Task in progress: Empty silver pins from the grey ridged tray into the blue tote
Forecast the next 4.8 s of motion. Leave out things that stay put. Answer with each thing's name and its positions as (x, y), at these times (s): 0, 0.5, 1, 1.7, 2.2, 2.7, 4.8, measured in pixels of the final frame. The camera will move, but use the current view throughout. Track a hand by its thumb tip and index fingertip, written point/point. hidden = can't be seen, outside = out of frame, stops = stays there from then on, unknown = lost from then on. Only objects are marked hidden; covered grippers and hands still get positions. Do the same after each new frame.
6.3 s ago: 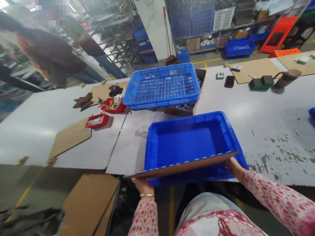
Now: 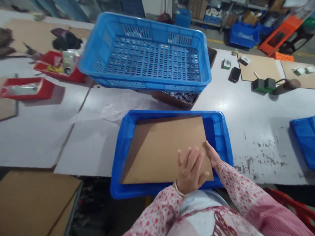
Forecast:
grey ridged tray with brown backing: (168, 149) (178, 148) (179, 144) (178, 153) (176, 154) (174, 144) (179, 154)
left hand: (206, 171)/(202, 152) (136, 163)/(127, 161) unknown
right hand: (204, 142)/(196, 147) (206, 170)/(197, 153) (222, 158)/(212, 150) (209, 147)/(208, 145) (207, 138)/(205, 137) unknown

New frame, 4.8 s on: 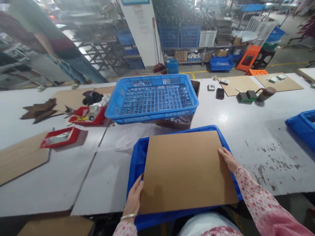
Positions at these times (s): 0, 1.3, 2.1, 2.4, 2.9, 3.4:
grey ridged tray with brown backing: (187, 171) (188, 179) (187, 168) (188, 168) (188, 166) (188, 165)
left hand: (140, 180)/(143, 175) (159, 175)/(158, 172) unknown
right hand: (220, 150)/(220, 148) (212, 174)/(210, 168) (213, 170)/(212, 167) stops

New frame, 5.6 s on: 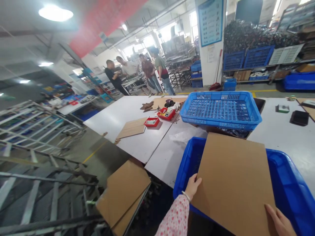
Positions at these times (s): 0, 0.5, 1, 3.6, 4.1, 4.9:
grey ridged tray with brown backing: (234, 184) (225, 179) hidden (233, 187) (249, 191) (239, 170)
left hand: (203, 178)/(203, 175) (182, 176)/(177, 174) unknown
right hand: (267, 204)/(265, 207) (260, 201)/(254, 200) (260, 205)/(253, 202) outside/(310, 176) outside/(313, 188) (230, 222)/(225, 218)

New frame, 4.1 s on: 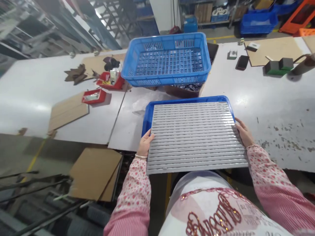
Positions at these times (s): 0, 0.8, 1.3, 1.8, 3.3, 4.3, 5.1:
grey ridged tray with brown backing: (195, 136) (184, 124) (186, 125) (190, 128) hidden (158, 137) (162, 132)
left hand: (155, 134)/(155, 128) (157, 125)/(152, 116) (160, 123)/(156, 115) (163, 124)/(159, 116) unknown
right hand: (235, 124)/(234, 118) (176, 163)/(174, 162) (179, 162)/(177, 162) (176, 168)/(179, 167) (167, 184)/(163, 181) (172, 169)/(176, 169) (178, 162)/(182, 164)

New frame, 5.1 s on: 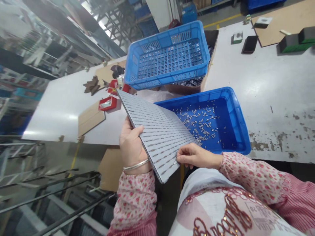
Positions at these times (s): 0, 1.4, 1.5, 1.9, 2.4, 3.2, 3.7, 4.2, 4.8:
left hand: (147, 127)/(135, 109) (149, 122)/(140, 106) (149, 122)/(140, 106) (149, 123)/(140, 107) (147, 125)/(138, 108) (147, 125)/(137, 109) (146, 127)/(137, 111) (145, 128)/(136, 112) (142, 131)/(133, 116)
right hand: (177, 161)/(181, 163) (180, 160)/(181, 161) (180, 159)/(182, 162) (180, 161)/(180, 162) (182, 164)/(180, 161) (180, 166)/(179, 162) (179, 164)/(181, 163) (186, 152)/(189, 152) (187, 153)/(185, 149)

